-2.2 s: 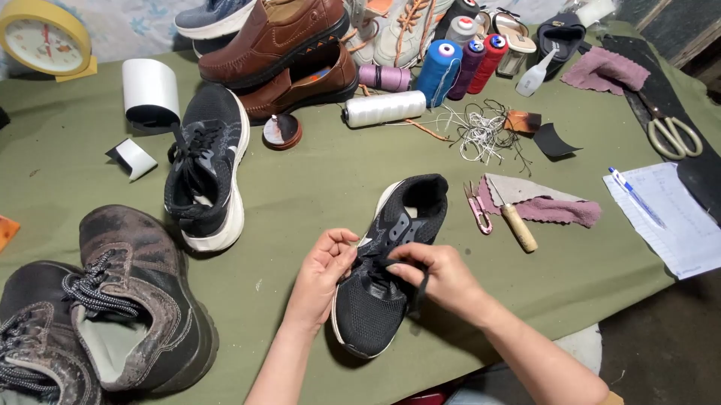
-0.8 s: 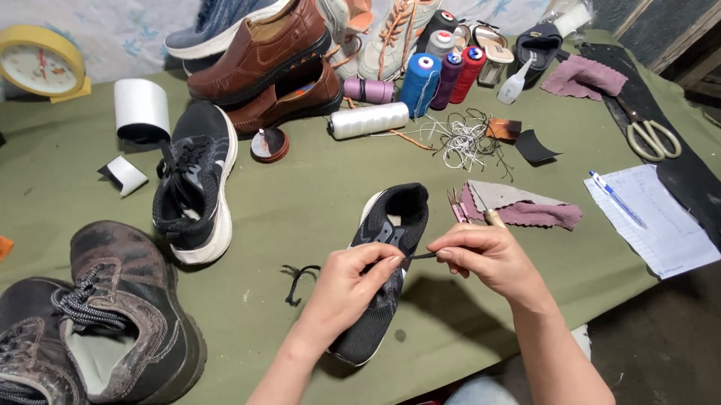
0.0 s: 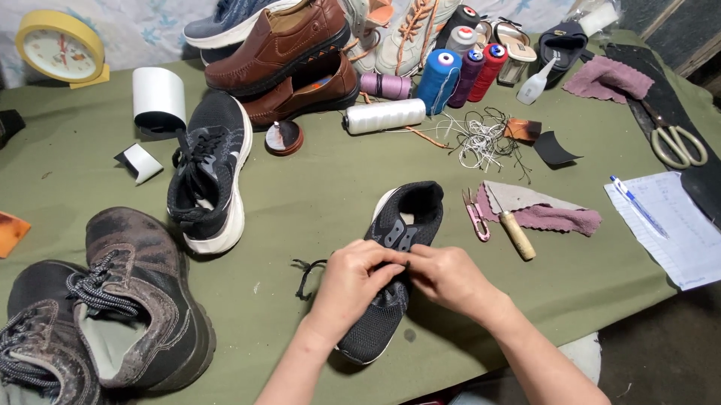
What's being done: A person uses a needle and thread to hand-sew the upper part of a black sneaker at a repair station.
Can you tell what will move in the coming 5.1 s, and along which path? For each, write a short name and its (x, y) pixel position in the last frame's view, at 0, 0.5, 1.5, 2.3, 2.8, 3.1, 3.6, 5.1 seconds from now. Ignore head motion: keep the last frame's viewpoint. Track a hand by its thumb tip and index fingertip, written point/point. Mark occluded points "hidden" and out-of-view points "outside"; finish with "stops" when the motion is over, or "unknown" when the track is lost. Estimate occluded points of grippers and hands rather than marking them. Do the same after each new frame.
black sneaker with white sole: (389, 273) (389, 273) (393, 259) (391, 272) (389, 278) (385, 288) (385, 289) (368, 278)
pink thread snips: (475, 216) (475, 216) (475, 216) (475, 216) (475, 216) (475, 216) (475, 216) (412, 240)
black shoelace: (406, 264) (399, 263) (399, 264) (404, 277) (413, 273) (413, 278) (413, 279) (409, 276)
left hand: (400, 268)/(404, 260) (394, 265)/(394, 263) (404, 267)/(397, 260) (393, 253)/(388, 255) (405, 262)/(404, 263) (402, 264)/(403, 263) (400, 265)/(401, 233) (381, 236)/(374, 231)
right hand: (410, 273)/(394, 261) (421, 258)/(405, 260) (410, 266)/(413, 236) (430, 269)/(407, 244) (417, 254)/(415, 259) (410, 258)/(407, 267) (409, 258)/(404, 263) (412, 247)/(418, 246)

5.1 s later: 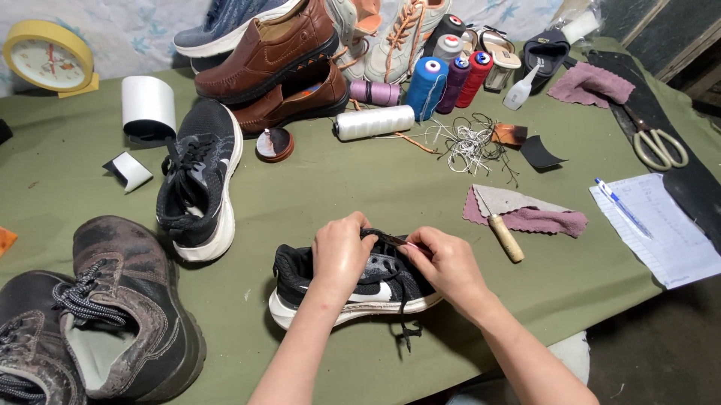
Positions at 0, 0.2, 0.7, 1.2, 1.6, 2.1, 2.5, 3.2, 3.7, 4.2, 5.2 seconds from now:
black sneaker with white sole: (360, 281) (361, 282) (367, 281) (367, 282) (368, 282) (365, 285) (375, 289) (379, 300) stops
pink thread snips: (403, 243) (402, 241) (397, 242) (405, 245) (400, 243) hidden hidden (458, 214) stops
black shoelace: (400, 276) (400, 276) (400, 276) (400, 276) (400, 276) (400, 276) (400, 276) (397, 280) (422, 250) (384, 258) (421, 253)
left hand: (373, 239)/(366, 234) (373, 241)/(365, 236) (372, 243)/(369, 238) (374, 241)/(367, 238) (374, 242)/(366, 239) (374, 252)/(368, 248) (391, 273)/(377, 268) (389, 290)/(383, 269) (382, 267)/(386, 260) (401, 260)/(397, 265) (373, 306)/(372, 235)
right hand: (404, 249)/(409, 248) (402, 248)/(407, 246) (396, 246)/(402, 247) (409, 252)/(415, 249) (401, 250)/(407, 247) (435, 242)/(439, 238) (437, 224)/(432, 213) (397, 269)/(400, 273) (492, 192)/(485, 197) (401, 309)/(388, 308) (496, 219)/(476, 229)

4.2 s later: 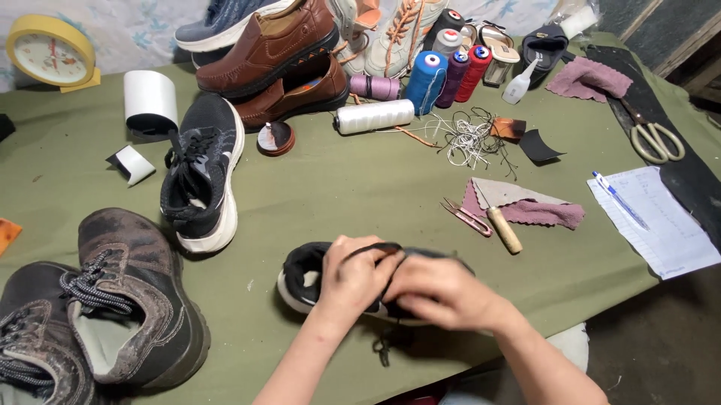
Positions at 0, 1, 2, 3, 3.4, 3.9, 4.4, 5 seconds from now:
black sneaker with white sole: (374, 283) (376, 287) (389, 273) (394, 268) (384, 272) stops
black shoelace: (383, 249) (419, 244) (395, 236) (386, 240) (399, 234) (395, 241) (378, 245) (383, 240)
left hand: (400, 252)/(396, 257) (372, 296)/(372, 227) (389, 296)/(374, 233) (407, 292)/(381, 255) (353, 268)/(372, 252) (349, 263)/(370, 254) stops
right hand: (399, 298)/(387, 297) (493, 210)/(473, 221) (453, 221)/(447, 215) (401, 250)/(395, 245) (448, 218)/(434, 206) (423, 244)/(417, 233) (389, 243)/(383, 240) (416, 234)/(395, 237)

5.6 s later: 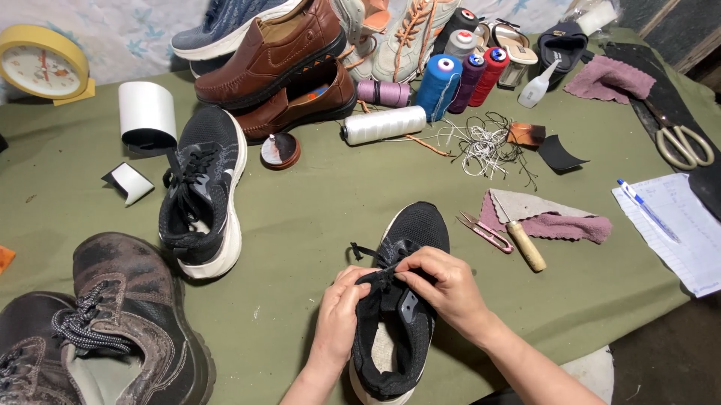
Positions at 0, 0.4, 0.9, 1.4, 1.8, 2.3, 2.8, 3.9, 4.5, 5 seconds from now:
black shoelace: (390, 271) (387, 269) (381, 267) (375, 269) (377, 269) (376, 269) (374, 268) (382, 265) (376, 263) (366, 246)
left hand: (365, 289)/(388, 278) (361, 288)/(386, 277) (381, 288)/(382, 279) (371, 279)/(371, 274) (373, 280)/(374, 275) (372, 277)/(370, 276) (371, 277)/(369, 277) (379, 271)/(385, 273) (367, 266)/(370, 271) (324, 250)/(330, 246)
right hand: (399, 274)/(400, 270) (395, 273)/(395, 265) (388, 271)/(390, 266) (384, 276)/(379, 265) (384, 272)/(383, 266) (381, 273)/(381, 265) (386, 276)/(379, 263) (391, 270)/(388, 263) (390, 280)/(389, 270) (401, 246)/(391, 235)

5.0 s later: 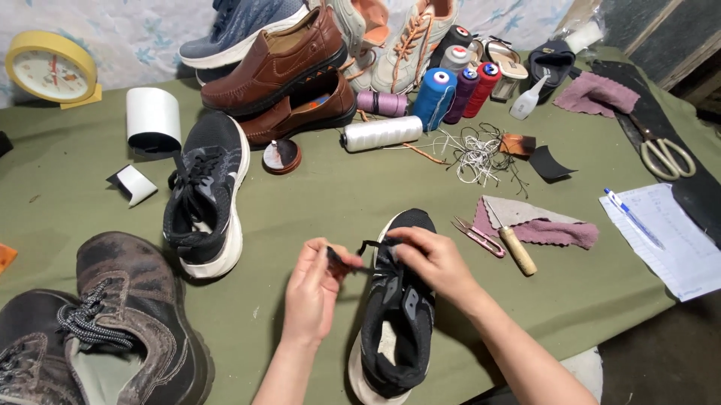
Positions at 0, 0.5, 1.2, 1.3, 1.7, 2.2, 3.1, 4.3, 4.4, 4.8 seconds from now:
black sneaker with white sole: (395, 306) (406, 295) (410, 320) (411, 321) (407, 288) stops
black shoelace: (364, 247) (412, 265) (450, 295) (453, 293) (426, 275) (410, 281) (411, 282) (410, 290) stops
left hand: (323, 250)/(329, 247) (407, 344)/(400, 312) (391, 314)/(394, 283) (397, 311)/(391, 292) (397, 289)/(389, 288) (403, 296)/(397, 285) (404, 294)/(398, 277) (400, 298)/(394, 299) (395, 298)/(397, 302) (403, 300)/(402, 284)
right hand: (397, 248)/(387, 238) (450, 227)/(437, 233) (483, 245)/(473, 241) (492, 242)/(477, 234) (440, 274)/(434, 273) (416, 279)/(404, 278) (415, 289)/(407, 289) (414, 287)/(407, 288) (414, 288)/(411, 292) (416, 303)/(416, 299)

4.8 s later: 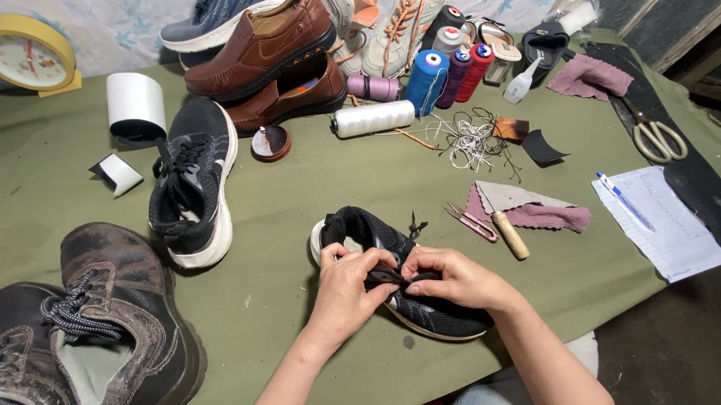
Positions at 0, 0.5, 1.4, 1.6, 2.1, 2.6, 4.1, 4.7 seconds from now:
black shoelace: (403, 277) (402, 277) (397, 271) (400, 269) (403, 270) (403, 266) (404, 268) (408, 261)
right hand: (408, 289)/(407, 285) (406, 291)/(405, 289) (405, 278)/(405, 276) (404, 283)/(405, 279) (407, 283)/(408, 280) (405, 279)/(405, 280) (400, 289)/(407, 282) (417, 277)/(417, 282)

